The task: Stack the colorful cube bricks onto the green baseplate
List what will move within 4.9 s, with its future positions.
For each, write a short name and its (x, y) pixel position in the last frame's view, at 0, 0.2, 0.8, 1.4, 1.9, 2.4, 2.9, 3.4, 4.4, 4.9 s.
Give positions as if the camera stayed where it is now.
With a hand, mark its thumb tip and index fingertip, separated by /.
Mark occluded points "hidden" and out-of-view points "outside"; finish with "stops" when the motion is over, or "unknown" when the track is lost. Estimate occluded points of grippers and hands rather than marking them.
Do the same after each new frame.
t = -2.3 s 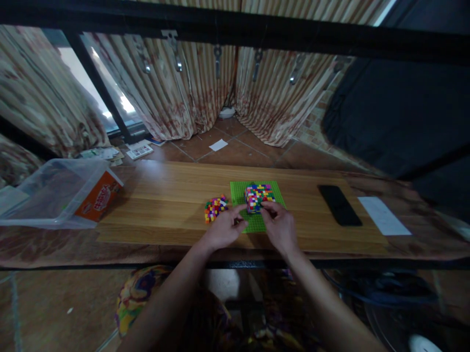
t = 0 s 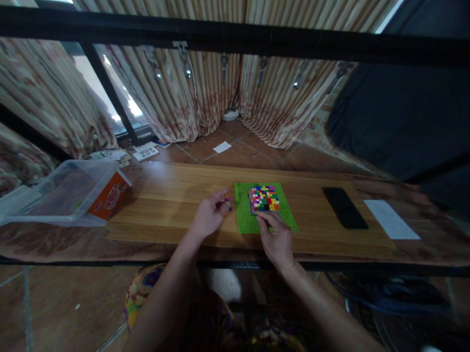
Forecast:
left hand: (230, 204)/(230, 193) (216, 195)/(215, 187) (222, 200)/(222, 193) (248, 221)/(254, 209) (253, 226)/(259, 208) (252, 227)/(258, 208) (250, 225)/(256, 208) (224, 202)/(226, 195) (216, 200)/(218, 195) (241, 215)/(246, 209)
right hand: (260, 219)/(253, 215) (241, 221)/(233, 220) (232, 213)/(226, 214) (261, 206)/(254, 209) (262, 208)/(255, 207) (262, 214)/(256, 206) (264, 213)/(257, 205) (253, 231)/(245, 227) (230, 216)/(223, 217) (260, 218)/(252, 214)

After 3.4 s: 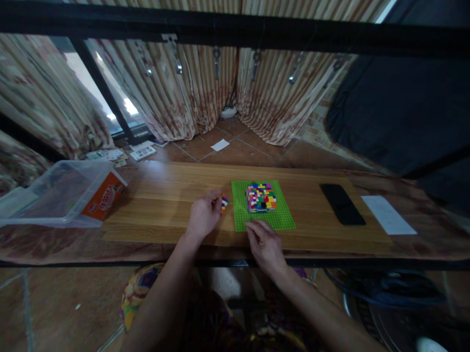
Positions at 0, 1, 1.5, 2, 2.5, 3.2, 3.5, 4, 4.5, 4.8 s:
pile of loose colorful bricks: (223, 203) (223, 203) (223, 203) (223, 203) (223, 203) (223, 203) (223, 203) (231, 210) (237, 214) (237, 216)
left hand: (220, 200)/(223, 193) (212, 199)/(215, 193) (238, 214)/(243, 207) (249, 223)/(255, 204) (252, 226)/(255, 204) (255, 228)/(262, 217) (216, 199)/(215, 189) (219, 203)/(219, 195) (225, 211)/(223, 201) (229, 223)/(227, 201)
right hand: (250, 229)/(242, 225) (227, 215)/(220, 216) (256, 216)/(249, 212) (257, 207)/(250, 205) (259, 209)/(253, 203) (260, 214)/(253, 202) (235, 215)/(227, 204) (216, 206)/(209, 203) (241, 216)/(227, 207) (243, 220)/(232, 212)

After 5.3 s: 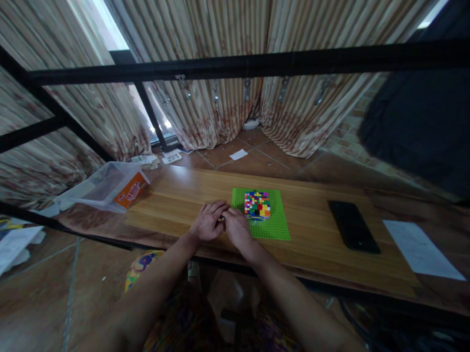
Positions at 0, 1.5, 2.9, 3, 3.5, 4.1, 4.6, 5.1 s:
small green brick: hidden (269, 226) (267, 274) (262, 273) hidden hidden hidden hidden
small white brick: hidden (266, 229) (272, 268) (275, 254) (256, 210) (255, 210) hidden hidden
left hand: (222, 225)/(230, 209) (221, 216)/(224, 207) (274, 280)/(271, 278) (266, 278)/(262, 274) (235, 288)/(233, 285) (235, 284)/(233, 282) (234, 283)/(234, 281) (237, 280)/(237, 279)
right hand: (227, 218)/(220, 218) (274, 225)/(271, 226) (276, 271)/(269, 267) (278, 256)/(271, 253) (258, 210)/(254, 212) (256, 211)/(254, 213) (261, 214)/(254, 210) (260, 216)/(251, 211)

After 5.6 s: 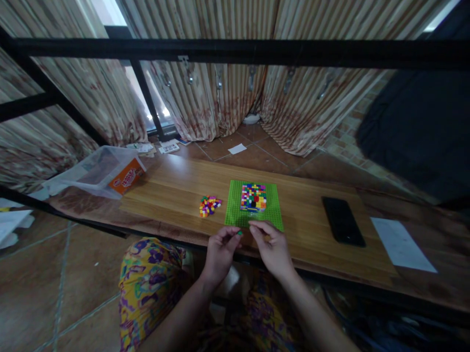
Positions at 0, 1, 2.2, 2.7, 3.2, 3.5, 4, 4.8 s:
small white brick: hidden hidden hidden hidden hidden (236, 220) (254, 202) (254, 201)
left hand: (243, 236)/(241, 232) (228, 228)/(227, 224) (214, 213)/(206, 201) (195, 204)/(193, 197) (188, 198)/(190, 191) stops
right hand: (255, 226)/(248, 222) (239, 227)/(235, 228) (219, 204)/(220, 206) (222, 207)/(218, 208) (219, 208)/(217, 211) (238, 219)/(236, 223) (257, 204)/(253, 204) (257, 204)/(250, 202)

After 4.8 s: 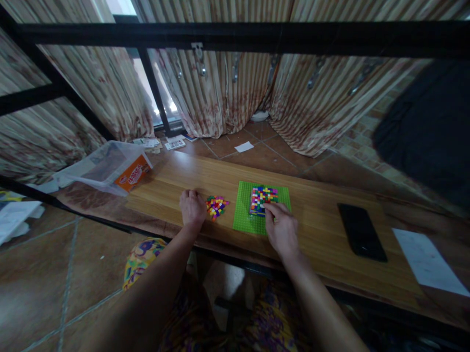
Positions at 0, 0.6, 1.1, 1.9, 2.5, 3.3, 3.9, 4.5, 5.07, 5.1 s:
small pale brick: hidden hidden hidden hidden hidden (240, 233) (268, 222) (264, 207) stops
left hand: (197, 195)/(199, 193) (197, 196)/(199, 194) (197, 196)/(199, 193) (197, 197)/(199, 194) (197, 197)/(199, 193) (241, 235)/(238, 245) (214, 215)/(213, 216) (206, 207)/(206, 207) stops
right hand: (269, 209)/(261, 207) (268, 210)/(260, 207) (221, 223)/(219, 221) (222, 209)/(218, 207) (222, 209)/(220, 211) (242, 237)/(236, 238) (269, 227)/(264, 222) (265, 209)/(261, 208) stops

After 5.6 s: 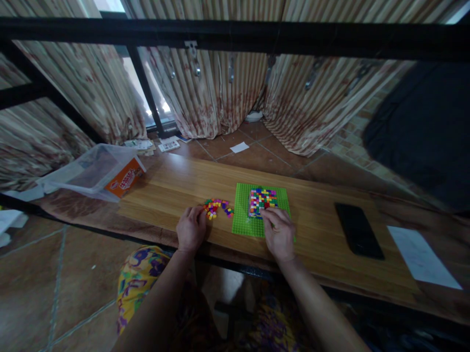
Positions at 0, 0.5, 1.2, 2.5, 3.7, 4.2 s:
left hand: (204, 212)/(205, 210) (201, 213)/(204, 210) (211, 220)/(206, 209) (222, 240)/(220, 250) (208, 217)/(210, 213) (207, 217)/(209, 213)
right hand: (265, 215)/(257, 213) (234, 225)/(226, 223) (215, 217)/(208, 217) (224, 243)/(217, 245) (267, 213)/(263, 211) (266, 213)/(260, 211)

